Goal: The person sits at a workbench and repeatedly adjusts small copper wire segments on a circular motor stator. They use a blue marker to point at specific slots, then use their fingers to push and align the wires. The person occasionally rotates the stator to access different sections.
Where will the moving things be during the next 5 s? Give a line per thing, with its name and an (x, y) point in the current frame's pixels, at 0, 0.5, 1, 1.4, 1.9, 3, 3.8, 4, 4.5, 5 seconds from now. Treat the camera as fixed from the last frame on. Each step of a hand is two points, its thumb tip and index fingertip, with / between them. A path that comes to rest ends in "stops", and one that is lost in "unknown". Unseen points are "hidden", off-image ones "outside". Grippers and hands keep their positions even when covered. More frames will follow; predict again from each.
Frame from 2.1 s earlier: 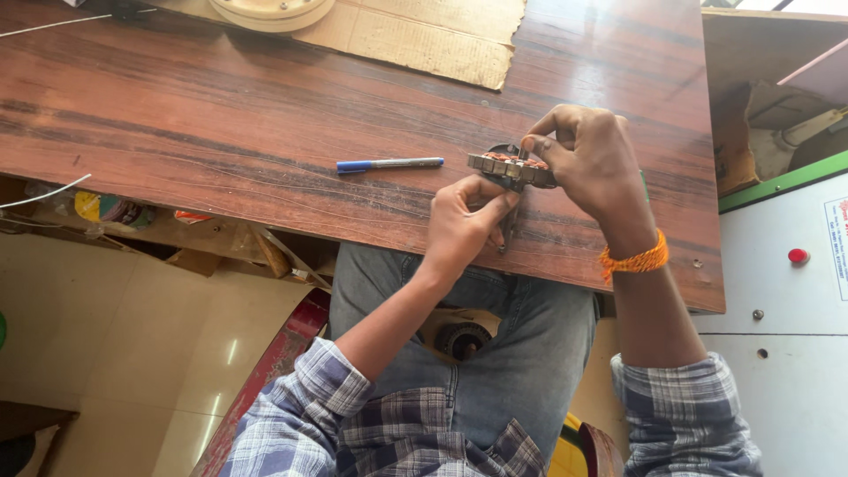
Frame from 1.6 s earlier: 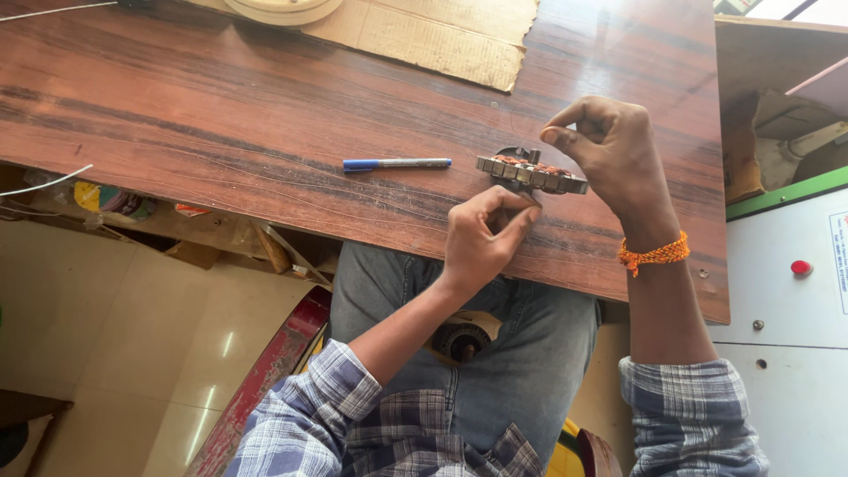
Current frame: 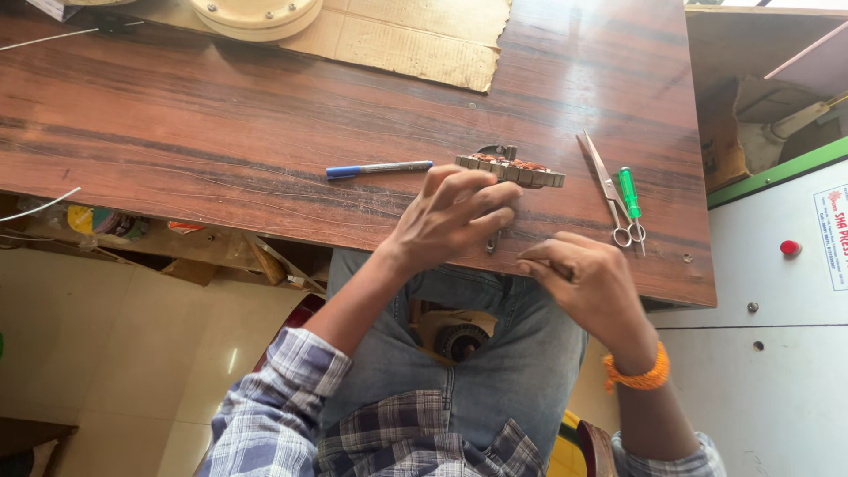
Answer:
circular motor stator with copper windings: (510, 170) (508, 169) (515, 177) (517, 178) (515, 176) (511, 171) (516, 179) (515, 180) (504, 183) (501, 189)
left hand: (502, 228)/(503, 219) (499, 194)/(497, 197) (517, 194)/(522, 149) (507, 193)/(526, 153) (503, 205)/(528, 193) (504, 191)/(501, 189) (500, 192)/(520, 153) (504, 193)/(520, 158) (461, 193)/(464, 173) (462, 218)/(469, 183)
right hand: (527, 259)/(528, 252) (521, 135)/(525, 131) (565, 145)/(568, 143) (577, 177)/(577, 172) (512, 245)/(513, 240) (549, 141)/(555, 137) (530, 236)/(526, 229) (521, 239)/(514, 229) (506, 260)/(501, 254) (493, 281)/(493, 257)

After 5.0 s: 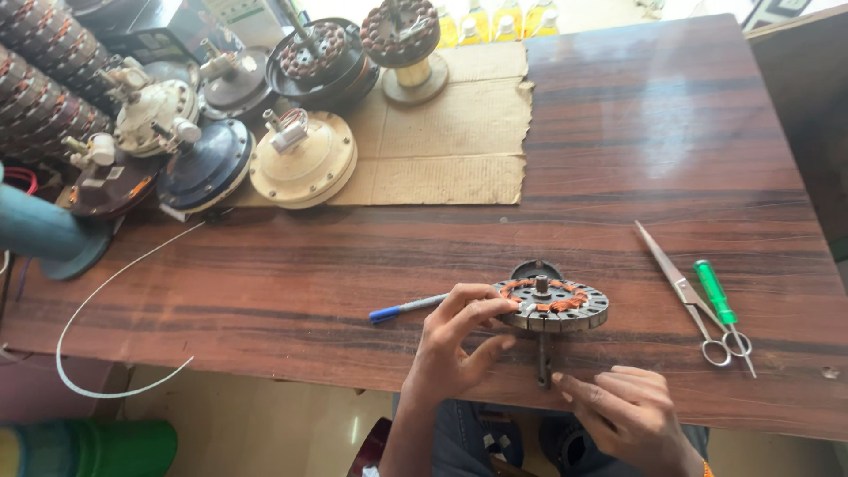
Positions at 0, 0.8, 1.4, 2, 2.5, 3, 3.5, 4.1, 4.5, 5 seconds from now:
circular motor stator with copper windings: (550, 303) (562, 292) (567, 288) (564, 283) (562, 285) (566, 289) (569, 294) (566, 295) (555, 291) (560, 289)
left hand: (514, 337)/(512, 303) (539, 336)/(564, 322) (563, 336)/(552, 318) (558, 307)/(549, 311) (558, 304)/(547, 307) (559, 309)/(548, 312) (588, 315)/(598, 271) (567, 315)/(574, 249) (559, 308)/(548, 243) (556, 310)/(562, 274)
right hand: (569, 395)/(560, 371) (580, 378)/(568, 363) (600, 362)/(595, 352) (560, 255)/(558, 248) (558, 248)/(562, 242) (570, 235)/(577, 230) (619, 239)/(618, 232) (595, 335)/(582, 327) (602, 319)/(602, 313) (592, 326)/(584, 315)

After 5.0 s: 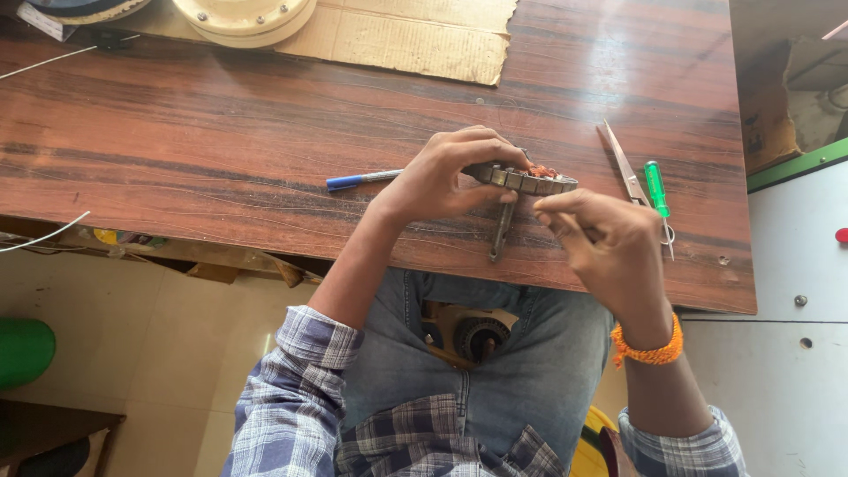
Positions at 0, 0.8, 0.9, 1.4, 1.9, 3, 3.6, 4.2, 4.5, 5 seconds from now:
left hand: (514, 199)/(527, 162) (509, 209)/(534, 186) (503, 224)/(520, 212) (508, 198)/(507, 199) (513, 187)/(509, 184) (509, 219)/(523, 209) (507, 196)/(503, 203) (519, 194)/(546, 132) (514, 191)/(539, 121) (517, 187)/(542, 124)
right hand: (548, 213)/(543, 201) (527, 240)/(519, 226) (527, 251)/(522, 238) (527, 154)/(527, 147) (558, 133)/(564, 128) (528, 244)/(519, 236) (527, 139)/(534, 133) (604, 143)/(609, 139) (586, 186)/(584, 180) (563, 207)/(564, 202)

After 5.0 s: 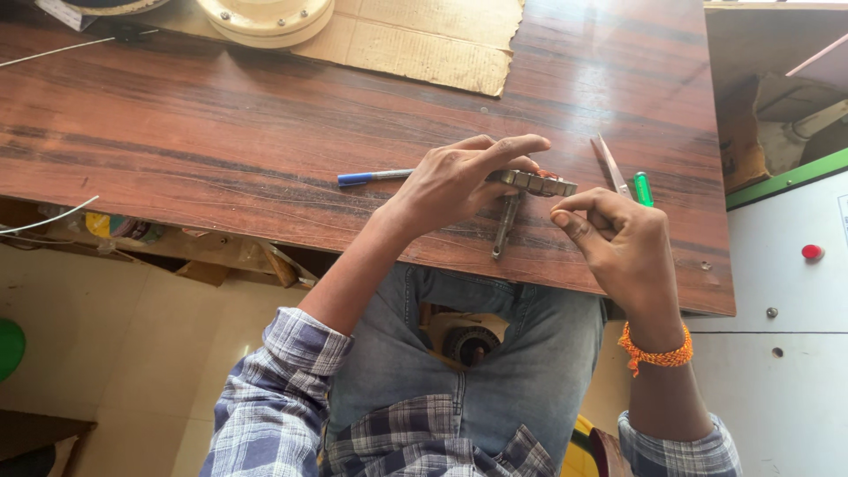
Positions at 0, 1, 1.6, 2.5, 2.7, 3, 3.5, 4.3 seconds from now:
circular motor stator with copper windings: (523, 180) (521, 182) (517, 185) (507, 197) (506, 199) (510, 198) (508, 196) (509, 187)
left hand: (515, 195)/(542, 136) (500, 192)/(550, 125) (496, 189)/(530, 161) (487, 231)/(507, 191) (485, 230)/(506, 193) (486, 231)/(508, 193) (490, 223)/(508, 187) (494, 213)/(512, 175)
right hand: (559, 214)/(559, 210) (537, 232)/(529, 220) (530, 235)/(517, 218) (508, 262)/(504, 251) (509, 264)/(506, 252) (513, 264)/(511, 253) (510, 258)/(508, 240) (510, 250)/(510, 239)

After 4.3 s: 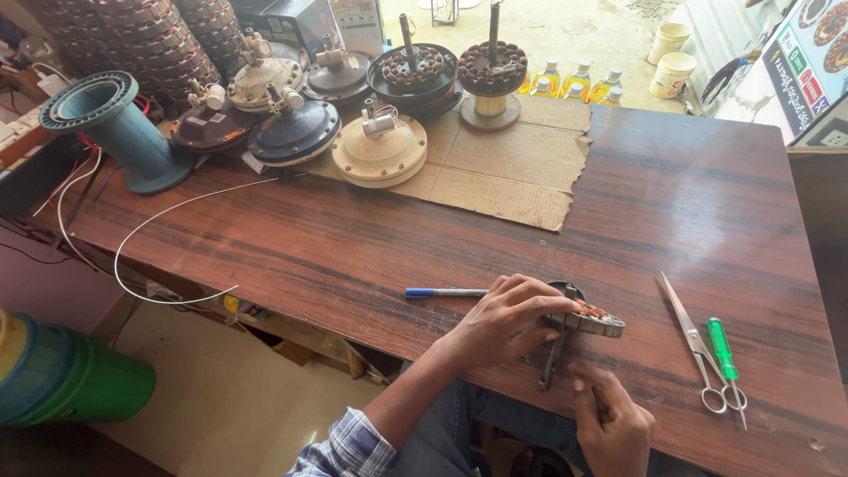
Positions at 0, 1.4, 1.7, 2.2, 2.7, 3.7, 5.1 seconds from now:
circular motor stator with copper windings: (572, 317) (570, 313) (570, 315) (569, 313) (570, 314) (578, 310) (589, 304)
left hand: (557, 340)/(575, 306) (555, 336)/(572, 301) (554, 337)/(571, 300) (556, 335)/(572, 299) (555, 334)/(573, 299) (542, 333)/(585, 322) (574, 324)/(576, 327)
right hand: (580, 380)/(580, 367) (577, 374)/(576, 364) (575, 376)/(575, 365) (586, 375)/(592, 360) (593, 374)/(598, 355) (592, 368)/(583, 344) (593, 274)/(595, 268)

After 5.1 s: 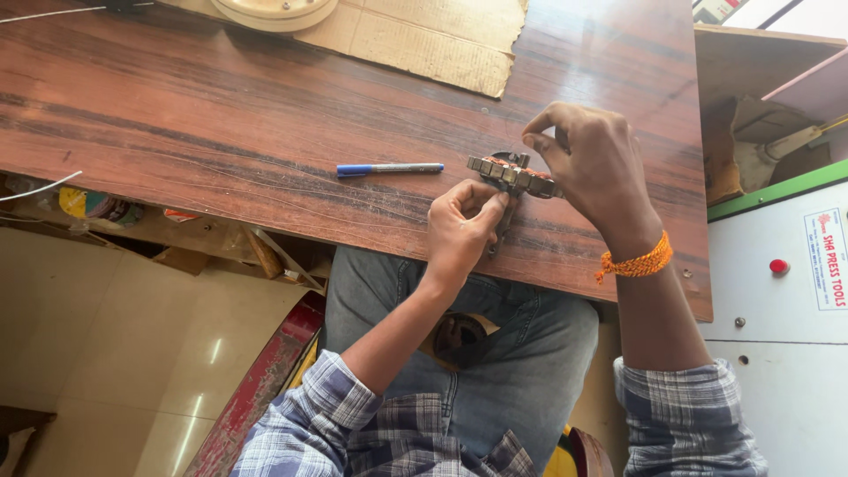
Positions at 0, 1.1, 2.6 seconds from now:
left hand: (503, 197)/(504, 201) (516, 201)/(546, 167) (510, 218)/(506, 209)
right hand: (529, 142)/(530, 135) (546, 222)/(546, 217) (539, 192)/(546, 188)

